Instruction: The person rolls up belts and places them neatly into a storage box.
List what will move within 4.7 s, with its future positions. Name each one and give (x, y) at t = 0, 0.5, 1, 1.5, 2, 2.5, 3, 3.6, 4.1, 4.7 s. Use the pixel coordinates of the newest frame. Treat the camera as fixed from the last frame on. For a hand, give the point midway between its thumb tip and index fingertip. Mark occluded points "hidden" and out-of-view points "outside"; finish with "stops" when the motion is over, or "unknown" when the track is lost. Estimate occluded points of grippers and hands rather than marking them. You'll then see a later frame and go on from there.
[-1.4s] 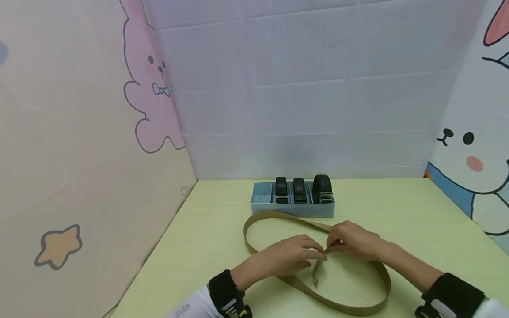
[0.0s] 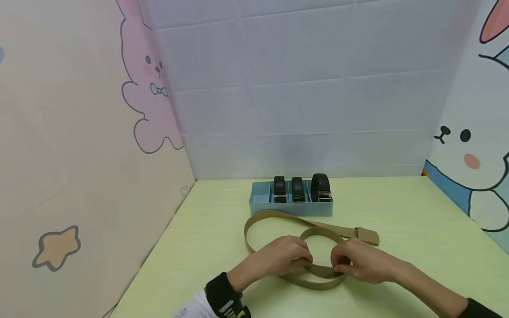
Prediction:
tan canvas belt: (310, 283) (318, 284) (309, 282) (294, 272) (319, 287) (311, 280) (317, 283) (322, 288) stops
left hand: (311, 266) (314, 276) (292, 277) (259, 257) (311, 287) (300, 276) (310, 277) (316, 283) (313, 282) (313, 287)
right hand: (331, 272) (321, 273) (327, 275) (334, 280) (331, 280) (333, 281) (331, 281) (327, 285) (330, 286) (328, 290)

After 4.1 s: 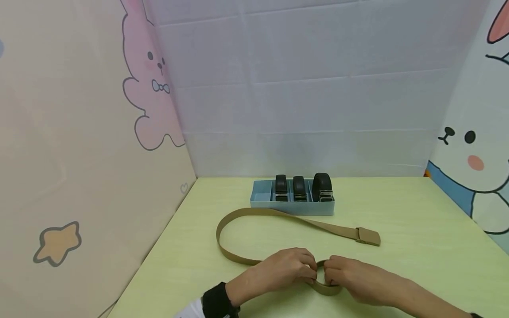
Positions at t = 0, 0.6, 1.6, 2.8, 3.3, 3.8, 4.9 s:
tan canvas belt: (321, 288) (321, 288) (273, 213) (287, 214) (299, 217) (332, 215) (317, 258)
left hand: (314, 282) (313, 287) (310, 285) (297, 265) (294, 261) (296, 248) (315, 258)
right hand: (331, 286) (329, 291) (341, 247) (354, 256) (368, 262) (341, 281) (321, 257)

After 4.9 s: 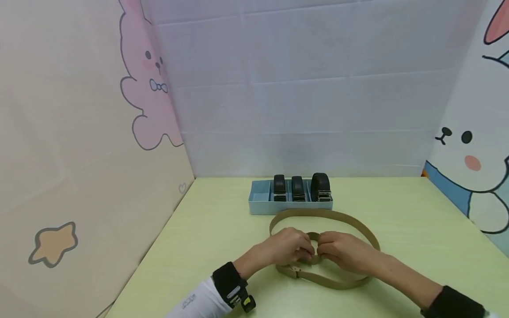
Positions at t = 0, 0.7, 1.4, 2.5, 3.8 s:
tan canvas belt: (316, 258) (317, 264) (312, 268) (308, 274) (310, 267)
left hand: (313, 258) (293, 276) (245, 231) (250, 238) (274, 258)
right hand: (319, 257) (334, 264) (341, 273) (338, 282) (327, 285)

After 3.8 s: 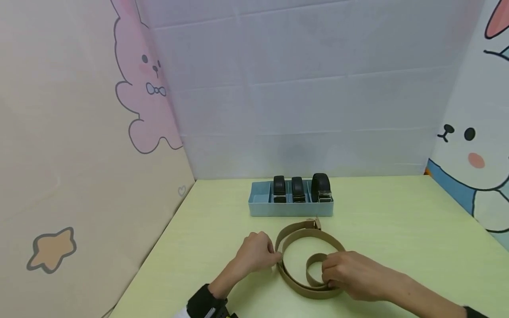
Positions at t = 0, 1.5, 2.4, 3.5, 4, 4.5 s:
tan canvas belt: (310, 269) (315, 264) (315, 277) (321, 258) stops
left hand: (274, 260) (306, 279) (279, 264) (320, 293) (323, 291) (318, 286)
right hand: (328, 288) (337, 288) (339, 282) (333, 284) (330, 286) (327, 286)

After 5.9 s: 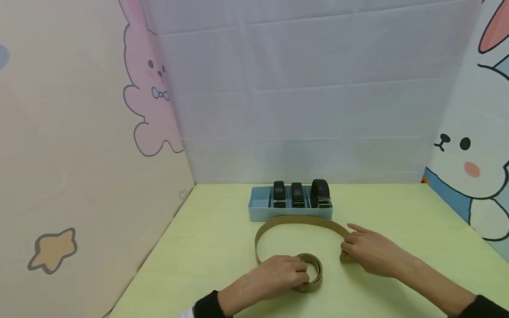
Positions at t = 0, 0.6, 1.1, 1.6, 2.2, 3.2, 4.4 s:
tan canvas belt: (312, 260) (311, 248) (316, 248) (316, 254) (315, 256) (317, 262) (312, 266)
left hand: (305, 287) (300, 266) (303, 262) (301, 263) (303, 263) (306, 265) (312, 292)
right hand: (347, 256) (360, 280) (331, 295) (369, 280) (315, 296) (318, 290) (323, 271)

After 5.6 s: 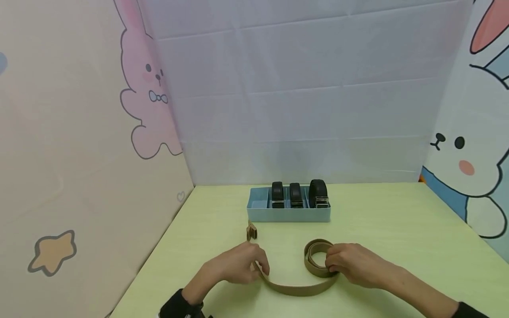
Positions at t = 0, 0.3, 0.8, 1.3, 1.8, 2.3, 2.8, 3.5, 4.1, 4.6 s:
left hand: (262, 271) (249, 245) (258, 245) (302, 235) (283, 269) (272, 269) (263, 248) (284, 270) (281, 270) (299, 255)
right hand: (330, 272) (329, 272) (325, 277) (320, 280) (321, 279) (320, 280) (325, 282) (326, 281) (323, 284) (312, 286)

